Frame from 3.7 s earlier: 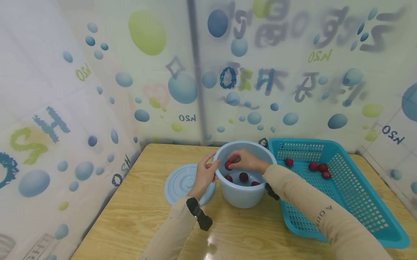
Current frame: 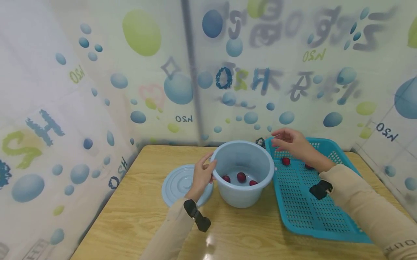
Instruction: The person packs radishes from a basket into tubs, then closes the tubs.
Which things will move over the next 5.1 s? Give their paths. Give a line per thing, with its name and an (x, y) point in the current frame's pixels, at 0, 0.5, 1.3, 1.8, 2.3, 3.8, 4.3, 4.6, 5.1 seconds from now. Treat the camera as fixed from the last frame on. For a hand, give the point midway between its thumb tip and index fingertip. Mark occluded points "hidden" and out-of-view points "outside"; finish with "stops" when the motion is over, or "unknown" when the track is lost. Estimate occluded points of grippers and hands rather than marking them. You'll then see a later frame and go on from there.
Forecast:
small red radish: (285, 162) (285, 162) (285, 162) (285, 162) (284, 160) (282, 162) (283, 161) (288, 158) (287, 150)
right hand: (268, 138) (282, 138) (287, 149) (286, 156) (286, 160) (282, 162) (283, 161) (287, 157) (286, 149)

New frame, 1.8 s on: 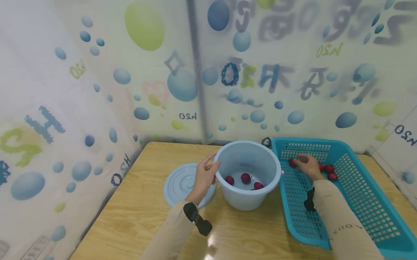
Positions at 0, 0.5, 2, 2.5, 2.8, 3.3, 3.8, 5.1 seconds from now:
small red radish: (293, 163) (292, 163) (290, 165) (291, 164) (297, 160) (296, 152) (289, 147) (245, 165)
right hand: (294, 157) (294, 162) (290, 164) (291, 163) (295, 158) (294, 150) (285, 144) (241, 163)

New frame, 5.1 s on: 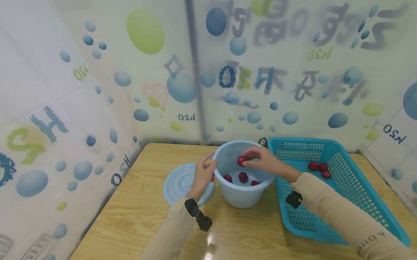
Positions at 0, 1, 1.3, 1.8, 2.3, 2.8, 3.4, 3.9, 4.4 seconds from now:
small red radish: (242, 161) (230, 161) (230, 161) (228, 163) (229, 166) (230, 173) (232, 179) hidden hidden
right hand: (238, 160) (226, 161) (226, 160) (224, 162) (224, 165) (226, 172) (229, 176) (230, 174) (229, 156)

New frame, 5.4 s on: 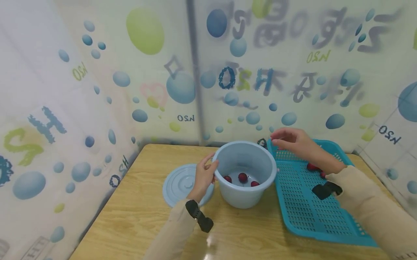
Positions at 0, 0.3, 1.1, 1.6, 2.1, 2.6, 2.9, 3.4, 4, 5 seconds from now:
right hand: (268, 140) (284, 139) (315, 149) (321, 160) (322, 168) (320, 170) (318, 169) (319, 170) (318, 171) (317, 175)

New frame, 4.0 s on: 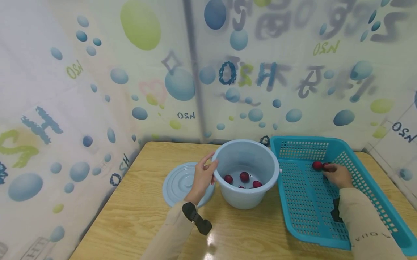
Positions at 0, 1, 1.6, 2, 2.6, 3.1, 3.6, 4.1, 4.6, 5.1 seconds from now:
small red radish: (328, 175) (325, 176) (324, 177) (323, 177) (322, 174) (316, 166) (307, 151) (291, 145) (274, 147) (249, 159)
right hand: (324, 171) (323, 175) (321, 175) (320, 176) (318, 172) (314, 160) (303, 151) (288, 145) (269, 146) (243, 158)

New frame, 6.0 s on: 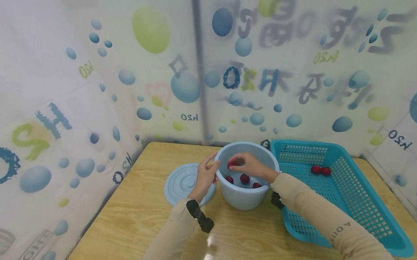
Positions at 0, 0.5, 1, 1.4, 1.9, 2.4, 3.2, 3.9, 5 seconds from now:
small red radish: (231, 166) (228, 165) (228, 171) (229, 175) (230, 178) hidden hidden hidden hidden
right hand: (225, 165) (222, 164) (221, 172) (224, 177) (226, 181) (228, 178) (231, 164) (250, 149) (310, 147)

